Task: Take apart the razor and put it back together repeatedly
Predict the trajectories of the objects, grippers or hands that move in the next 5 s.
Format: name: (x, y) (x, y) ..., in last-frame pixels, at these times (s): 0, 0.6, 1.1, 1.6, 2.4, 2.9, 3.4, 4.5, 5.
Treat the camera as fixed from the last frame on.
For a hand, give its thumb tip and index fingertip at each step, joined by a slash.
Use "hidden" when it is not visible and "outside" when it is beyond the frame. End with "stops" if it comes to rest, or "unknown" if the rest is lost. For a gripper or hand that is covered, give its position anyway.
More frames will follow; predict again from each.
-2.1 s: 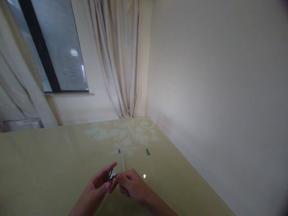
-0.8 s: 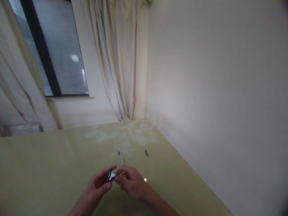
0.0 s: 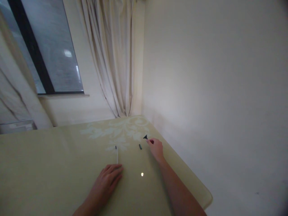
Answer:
green razor blade cartridge: (140, 146) (140, 146) (140, 146) (140, 146) (113, 162) (117, 167) (118, 166) (113, 162) (111, 164)
white toothbrush with dark bristles: (117, 157) (117, 157) (127, 151) (153, 145) (126, 159) (127, 159) (129, 158) (127, 156) (123, 163)
left hand: (120, 175)/(125, 170) (120, 174)/(123, 176) (126, 177)/(131, 172) (142, 152)/(139, 142) (117, 166)/(112, 159) (123, 171)/(118, 162) (121, 169)/(120, 164) (117, 167)/(115, 158) (114, 168)/(112, 158)
right hand: (147, 139)/(147, 143) (146, 140)/(147, 142) (129, 141)/(127, 151) (156, 133)/(151, 139) (118, 160)/(119, 166) (119, 162)/(119, 169) (121, 162)/(123, 168) (126, 153)/(121, 161) (122, 160)/(119, 165)

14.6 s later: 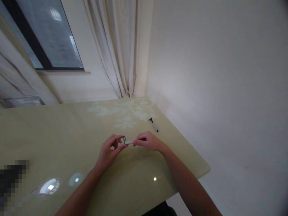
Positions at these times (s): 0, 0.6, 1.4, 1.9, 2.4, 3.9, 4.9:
white toothbrush with dark bristles: (134, 142) (133, 138) (133, 135) (131, 138) hidden (134, 137) (130, 143)

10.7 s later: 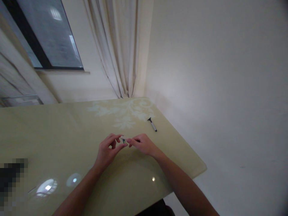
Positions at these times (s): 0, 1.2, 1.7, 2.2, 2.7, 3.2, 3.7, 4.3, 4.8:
green razor blade cartridge: (124, 140) (123, 140) (123, 139) (122, 139) (121, 138) (136, 132) (144, 126) stops
white toothbrush with dark bristles: (130, 140) (130, 140) (131, 138) (130, 139) (132, 137) (163, 121) (164, 119) (162, 120) (160, 121)
left hand: (125, 143)/(123, 136) (124, 143)/(122, 136) (124, 142)/(122, 135) (124, 143)/(122, 135) (123, 141)/(121, 135) (138, 135)/(136, 130) (146, 128)/(143, 124) stops
right hand: (128, 138)/(130, 146) (128, 138)/(130, 147) (129, 139)/(131, 147) (128, 140)/(131, 147) (131, 137)/(132, 143) (163, 116)/(158, 118) (164, 119)/(160, 117) (163, 123)/(160, 119) (161, 124)/(159, 122)

